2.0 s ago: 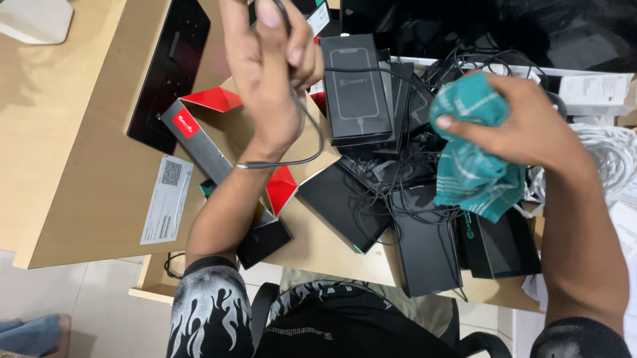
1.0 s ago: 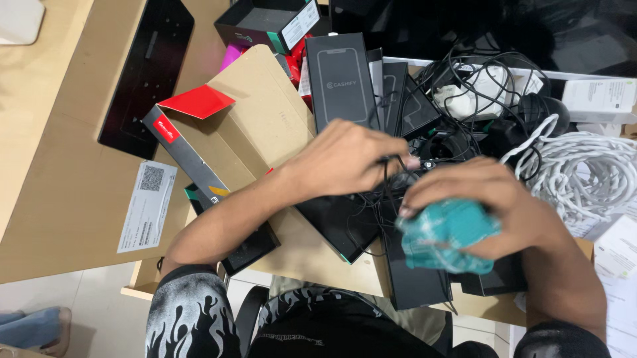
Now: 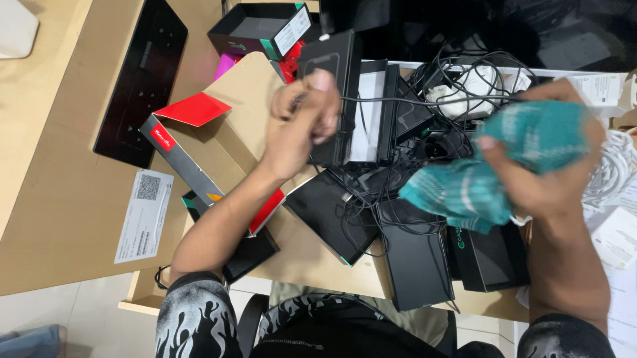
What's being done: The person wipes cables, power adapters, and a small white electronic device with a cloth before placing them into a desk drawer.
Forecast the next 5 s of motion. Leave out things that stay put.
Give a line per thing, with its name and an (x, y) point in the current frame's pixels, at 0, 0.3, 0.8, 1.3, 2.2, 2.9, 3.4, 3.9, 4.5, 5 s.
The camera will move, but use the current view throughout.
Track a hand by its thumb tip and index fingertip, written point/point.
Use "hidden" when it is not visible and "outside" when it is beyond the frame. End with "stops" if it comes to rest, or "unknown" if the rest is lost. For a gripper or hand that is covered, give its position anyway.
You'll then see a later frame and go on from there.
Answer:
teal checked cloth: (493, 164) (458, 206) (434, 200) (435, 205) (423, 200) (429, 187) (429, 195) (492, 127) (424, 165) (419, 179)
black USB cable: (348, 99) (401, 165) (375, 165) (295, 130) (379, 153) (383, 125) (388, 141) (417, 141) (387, 160) (369, 153)
left hand: (319, 82)/(322, 114) (401, 170)/(422, 113) (396, 159)/(386, 163) (293, 83)/(306, 123) (379, 166)/(396, 123) (378, 158)/(391, 123) (400, 150)/(403, 111) (384, 161)/(387, 151) (372, 173)/(391, 158) (373, 141)/(375, 126)
right hand: (476, 142)/(500, 119) (435, 208)/(433, 164) (403, 199)/(402, 161) (412, 203)/(394, 166) (394, 197)/(405, 138) (407, 161)/(407, 125) (412, 172)/(405, 131) (539, 75)/(568, 55) (405, 171)/(403, 103) (402, 192)/(399, 154)

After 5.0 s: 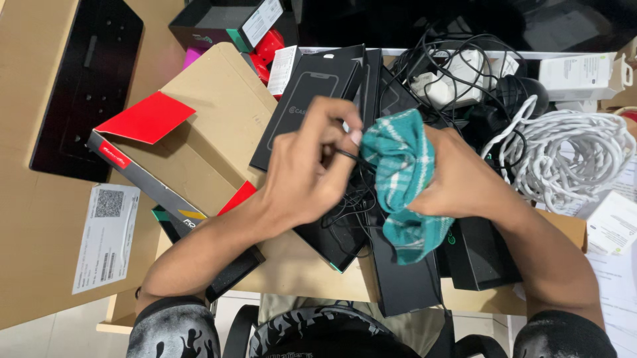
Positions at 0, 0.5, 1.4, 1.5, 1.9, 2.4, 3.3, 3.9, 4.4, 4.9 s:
teal checked cloth: (405, 179) (415, 162) (405, 172) (408, 173) (415, 171) (405, 173) (377, 195) (470, 114) (458, 134) (468, 139)
black USB cable: (350, 155) (329, 127) (318, 121) (296, 113) (353, 155) (345, 159) (266, 162) (340, 120) (361, 151) (350, 152)
left hand: (354, 143)/(355, 127) (321, 113)/(329, 99) (291, 117)/(302, 135) (247, 104)/(270, 132) (352, 158)/(359, 88) (351, 135)/(378, 142) (188, 122)/(228, 180) (347, 128)/(327, 147) (377, 176)/(376, 112) (370, 161)/(363, 157)
right hand: (389, 194)/(383, 154) (403, 166)/(406, 115) (401, 164)/(397, 114) (406, 165)/(402, 118) (398, 161)/(409, 110) (389, 179)/(388, 137) (384, 203)/(377, 163) (456, 106)/(431, 86) (433, 139)/(411, 122) (395, 148)/(401, 107)

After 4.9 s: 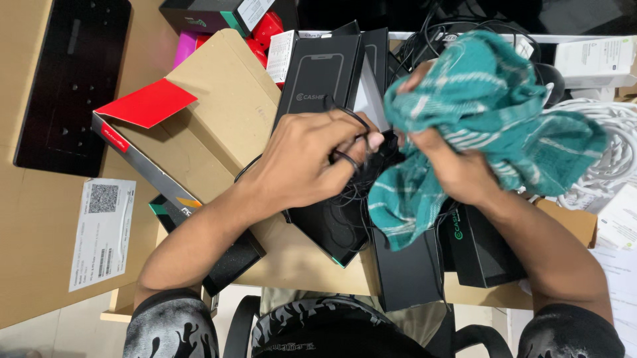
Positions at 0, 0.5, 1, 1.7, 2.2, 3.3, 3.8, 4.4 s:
teal checked cloth: (473, 124) (428, 145) (434, 134) (441, 124) (411, 149) (471, 110) (472, 115) (433, 117)
black USB cable: (350, 139) (303, 127) (245, 112) (357, 208) (324, 199) (366, 128) (362, 122) (268, 88)
left hand: (371, 148)/(364, 144) (290, 99)/(302, 107) (173, 67)/(220, 75) (374, 211)/(372, 225) (360, 176)/(366, 203) (356, 126)/(355, 87) (365, 140)/(366, 130) (284, 77)/(294, 74)
right hand: (397, 135)/(403, 91) (386, 169)/(376, 154) (375, 148)/(388, 130) (409, 181)/(402, 117) (383, 193)/(364, 160) (444, 109)/(431, 109) (435, 120)/(427, 90) (391, 122)/(389, 115)

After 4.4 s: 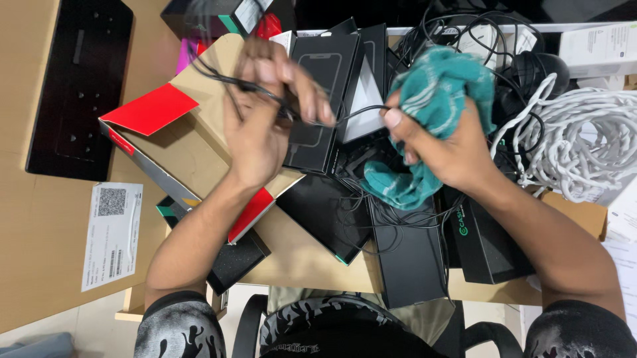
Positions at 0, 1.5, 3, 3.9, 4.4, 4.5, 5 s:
teal checked cloth: (433, 114) (465, 195) (274, 339) (244, 337) (360, 290) (412, 261) (452, 213)
black USB cable: (264, 89) (267, 204) (208, 282) (174, 307) (174, 307) (174, 307) hidden
left hand: (280, 79)/(290, 75) (282, 211)/(285, 196) (229, 299)/(200, 274) (222, 345)/(243, 338) (325, 324)/(337, 301) (337, 313)/(345, 284) (355, 229)/(358, 206)
right hand: (391, 120)/(389, 114) (473, 190)/(482, 126) (242, 311)/(246, 294) outside/(213, 351) (345, 321)/(353, 285) (378, 290)/(389, 265) (419, 237)/(446, 213)

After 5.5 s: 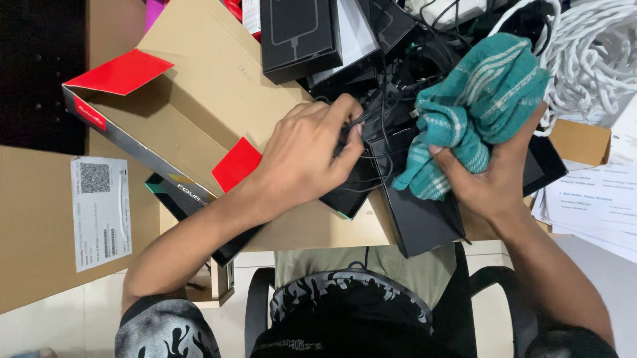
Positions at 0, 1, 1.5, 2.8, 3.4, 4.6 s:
teal checked cloth: (476, 107) (391, 6) (395, 29) (399, 67) (380, 65) (431, 34)
bundled dark cable: (363, 124) outside (339, 23) (361, 52) hidden (354, 24)
left hand: (357, 134)/(353, 117) outside outside (367, 59)/(368, 15) (346, 81)/(374, 73) (319, 11)/outside
right hand: (439, 147)/(534, 94) (367, 58)/outside (379, 53)/outside (370, 67)/(389, 27) (358, 129)/outside (432, 37)/outside

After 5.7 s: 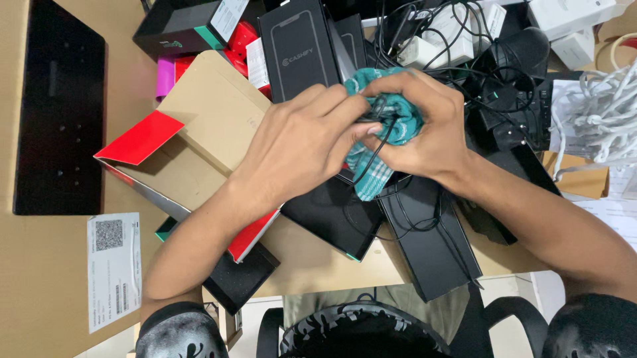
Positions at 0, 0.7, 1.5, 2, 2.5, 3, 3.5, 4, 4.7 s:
teal checked cloth: (383, 127) (376, 144) (384, 148) (382, 145) (384, 123) (367, 122) (371, 153) (380, 142) (393, 119)
bundled dark cable: (376, 117) (293, 79) (380, 124) (386, 123) (341, 87) (352, 103) (356, 102) (260, 81) (343, 118)
left hand: (367, 130)/(359, 115) (269, 62)/(292, 72) (377, 138)/(374, 107) (367, 163)/(382, 108) (336, 89)/(324, 75) (359, 122)/(352, 96) (361, 116)/(358, 94) (256, 87)/(258, 70) (366, 128)/(354, 118)
right hand: (363, 127)/(373, 92) (357, 141)/(366, 113) (361, 163)/(372, 76) (361, 142)/(363, 89) (369, 143)/(375, 55) (351, 172)/(375, 46) (352, 153)/(353, 118) (364, 145)/(364, 106) (369, 127)/(385, 80)

